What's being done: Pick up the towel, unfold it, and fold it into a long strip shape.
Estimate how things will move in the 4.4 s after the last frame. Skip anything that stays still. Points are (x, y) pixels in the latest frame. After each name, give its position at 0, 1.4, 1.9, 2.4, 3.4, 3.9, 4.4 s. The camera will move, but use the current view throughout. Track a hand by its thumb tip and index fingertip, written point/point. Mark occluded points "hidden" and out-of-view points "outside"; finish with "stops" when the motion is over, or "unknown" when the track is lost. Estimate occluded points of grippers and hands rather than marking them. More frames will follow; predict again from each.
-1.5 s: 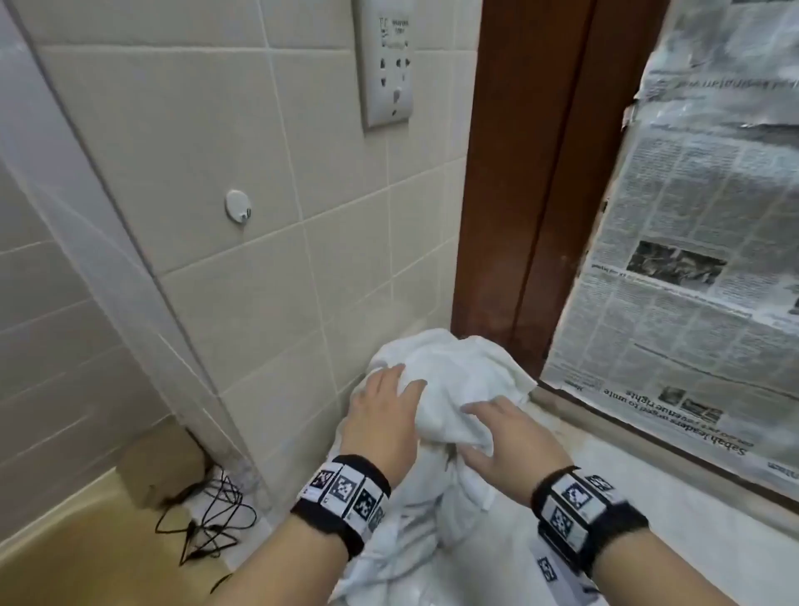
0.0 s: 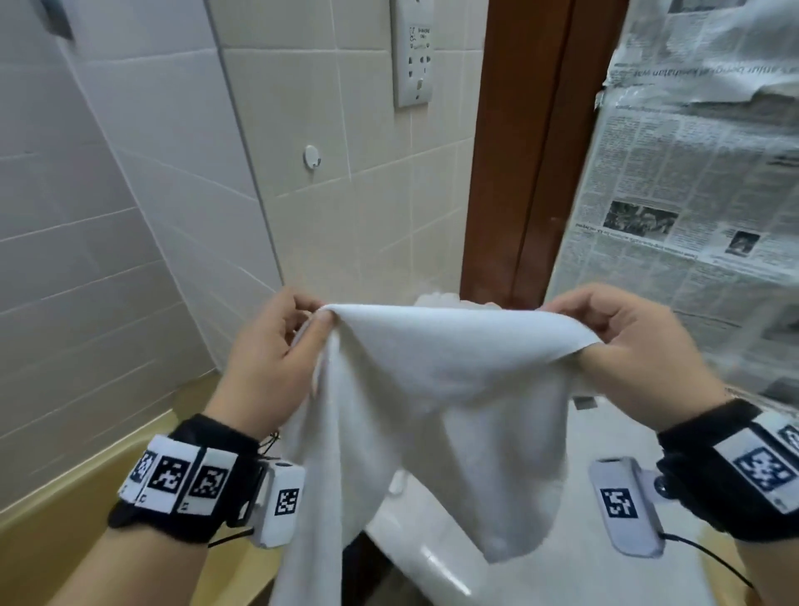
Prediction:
white hand towel: (437, 406) (410, 523) (383, 498) (385, 547) outside outside outside
left hand: (329, 314)/(328, 323) (367, 412)/(372, 423) (291, 398)/(289, 421) (333, 474)/(343, 451) (417, 501)/(418, 501) (407, 458)/(407, 453) (419, 519)/(417, 522)
right hand: (568, 350)/(542, 327) (455, 461)/(459, 460) (508, 528)/(511, 520) (438, 465)/(444, 484) (475, 548)/(483, 556) outside outside

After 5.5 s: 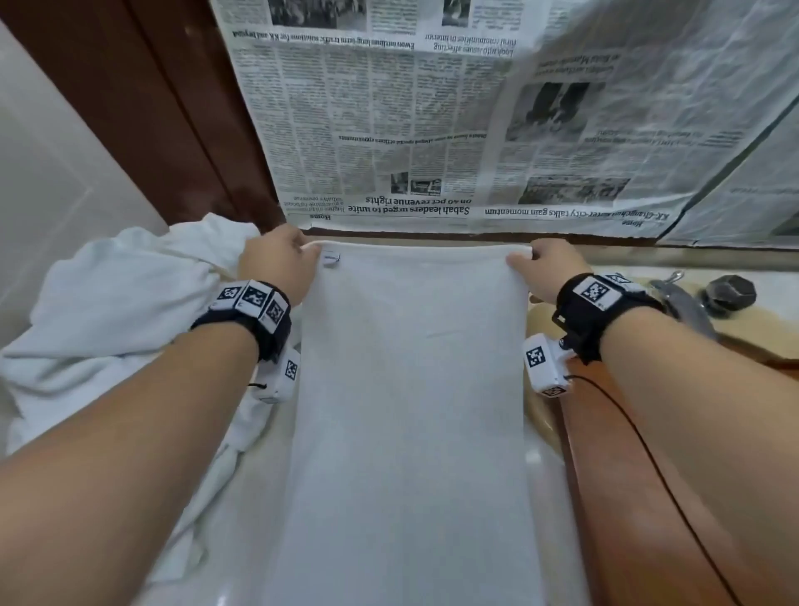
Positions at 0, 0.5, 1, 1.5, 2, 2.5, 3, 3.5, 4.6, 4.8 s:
white hand towel: (412, 462) (435, 433) (405, 436) (413, 440) (382, 426) (377, 436) (357, 476) (356, 490) (371, 456) (370, 457)
left hand: (317, 241)/(307, 253) (446, 355)/(436, 359) (541, 436)/(508, 436) (521, 431)/(513, 438) (345, 400)/(342, 417) (367, 460)/(352, 465) outside outside (297, 559)/(298, 577) (281, 564)/(284, 586)
right hand: (510, 254)/(522, 273) (484, 299)/(501, 307) (502, 299)/(508, 307) (516, 281)/(527, 294) (392, 257)/(394, 273) (354, 350)/(352, 304) (355, 355)/(351, 307) (375, 363)/(378, 317) (385, 306)/(407, 302) (378, 296)/(389, 295)

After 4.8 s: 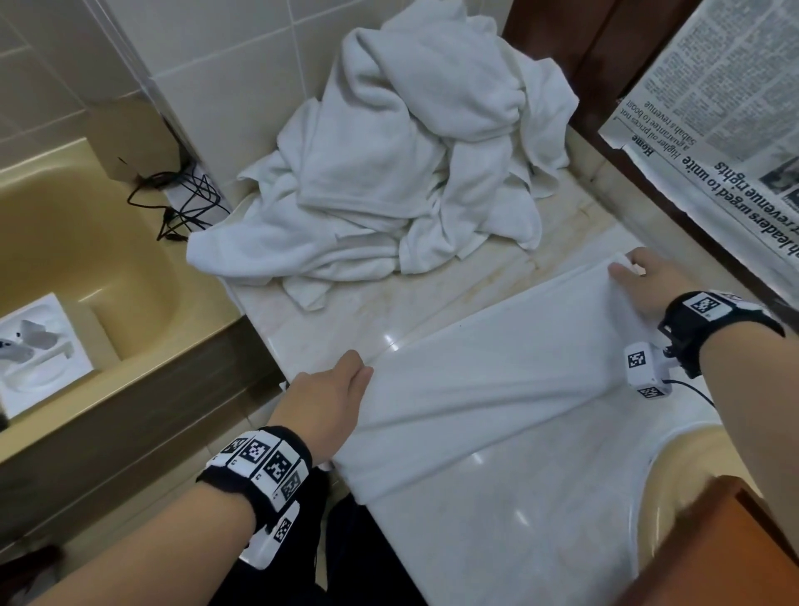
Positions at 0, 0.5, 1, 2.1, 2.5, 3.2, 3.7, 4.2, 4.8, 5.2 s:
white hand towel: (481, 375) (481, 371) (493, 372) (482, 379) (481, 382) (491, 373) (491, 370) (498, 357) (506, 357) (508, 353)
left hand: (366, 370)/(355, 385) (355, 355)/(341, 373) (395, 386)/(368, 403) (355, 399)/(332, 431) (344, 404)/(322, 425) (400, 395)/(382, 373) (463, 454)/(468, 373) (462, 427)/(473, 370) (460, 410)/(473, 360) (460, 406)/(475, 360)
right hand: (615, 265)/(622, 275) (618, 256)/(623, 265) (612, 260)/(622, 268) (610, 262)/(621, 269) (609, 261)/(621, 266) (609, 264)/(635, 248) (507, 356)/(550, 275) (521, 324)/(575, 259) (550, 311)/(580, 248) (524, 331)/(543, 270)

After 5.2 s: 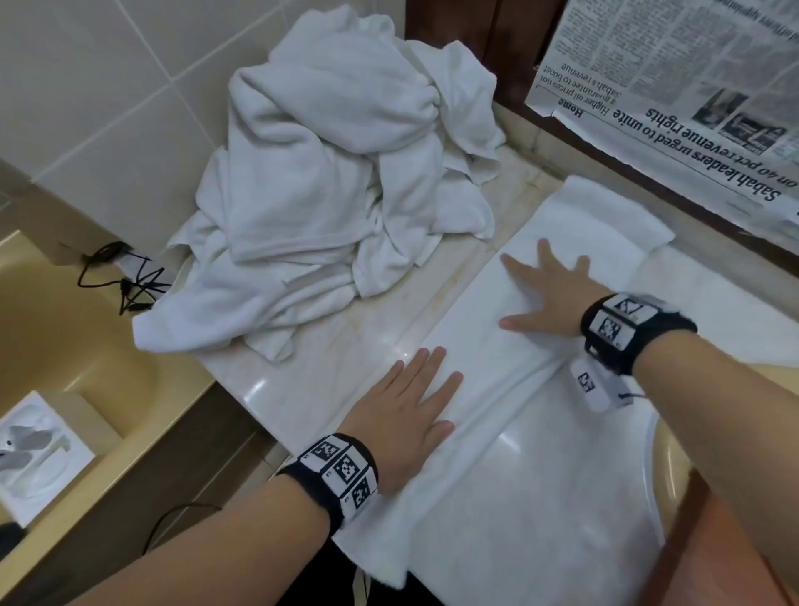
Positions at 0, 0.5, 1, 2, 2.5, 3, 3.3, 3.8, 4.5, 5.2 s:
white hand towel: (487, 352) (507, 335) (509, 345) (492, 381) (491, 381) (496, 378) (488, 382) (487, 385) stops
left hand: (450, 422)/(455, 369) (440, 442)/(444, 382) (381, 492)/(401, 446) (343, 510)/(372, 482) (433, 534)/(422, 434) (431, 567)/(410, 438) (429, 575)/(412, 438) (426, 574)/(410, 439) (326, 491)/(388, 486) (349, 509)/(375, 497)
right hand: (499, 324)/(504, 257) (536, 293)/(547, 235) (447, 518)/(460, 463) (424, 572)/(458, 509) (474, 457)/(490, 396) (439, 404)/(456, 347) (462, 339)/(493, 290) (517, 303)/(542, 255) (394, 579)/(413, 516) (416, 573)/(415, 562)

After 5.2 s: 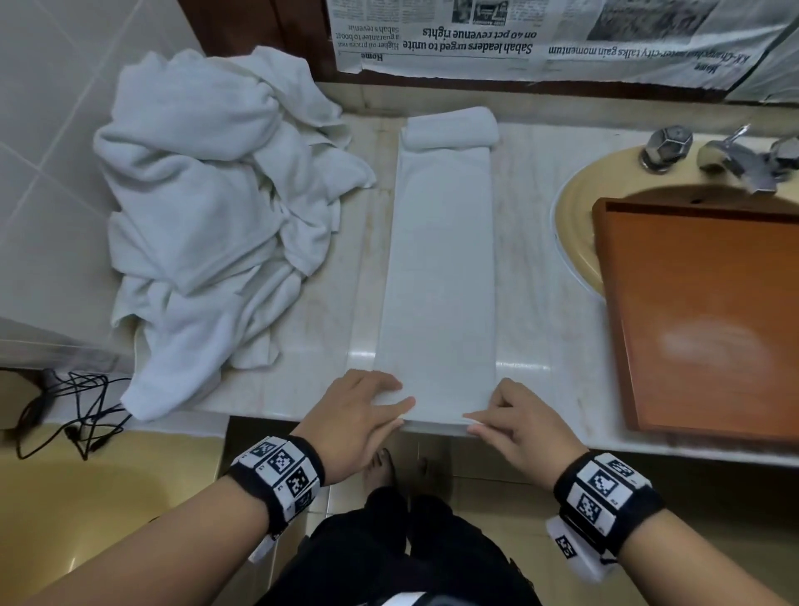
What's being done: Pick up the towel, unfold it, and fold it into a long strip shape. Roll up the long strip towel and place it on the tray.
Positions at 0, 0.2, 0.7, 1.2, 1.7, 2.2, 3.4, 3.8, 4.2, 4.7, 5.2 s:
white hand towel: (441, 269) (440, 266) (440, 265) (442, 265) (440, 265) (441, 260) (440, 257) stops
left hand: (398, 418)/(412, 403) (404, 407)/(409, 400) (404, 404)/(391, 401) (403, 421)/(395, 402) (391, 397)/(383, 400) (401, 385)/(383, 379) (392, 371)/(385, 379) (399, 365)/(390, 363) (396, 386)/(391, 372) (395, 373)/(383, 371) (403, 357)/(386, 360)
right hand: (471, 423)/(467, 424) (473, 421)/(471, 428) (474, 412)/(472, 414) (481, 442)/(469, 423) (478, 407)/(479, 410) (481, 395)/(480, 396) (486, 385)/(486, 377) (487, 382)/(474, 377) (486, 409)/(473, 381) (485, 396)/(474, 376) (488, 369)/(497, 353)

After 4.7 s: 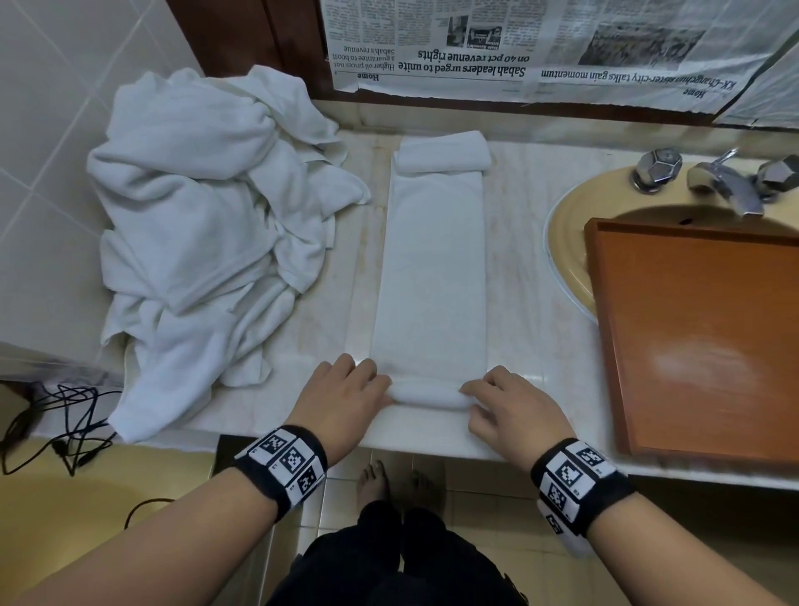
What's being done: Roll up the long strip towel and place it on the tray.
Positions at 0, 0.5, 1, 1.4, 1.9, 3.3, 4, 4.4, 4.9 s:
left hand: (387, 393)/(375, 390) (395, 376)/(378, 379) (397, 376)/(391, 373) (397, 393)/(388, 375) (396, 388)/(377, 381) (387, 399)/(387, 369) (388, 376)/(384, 366) (384, 363)/(388, 363) (388, 373)/(385, 366)
right hand: (477, 416)/(466, 395) (480, 390)/(490, 373) (483, 401)/(473, 389) (480, 414)/(473, 388) (485, 408)/(483, 396) (483, 411)/(475, 378) (479, 402)/(474, 382) (469, 382)/(468, 370) (476, 390)/(475, 377)

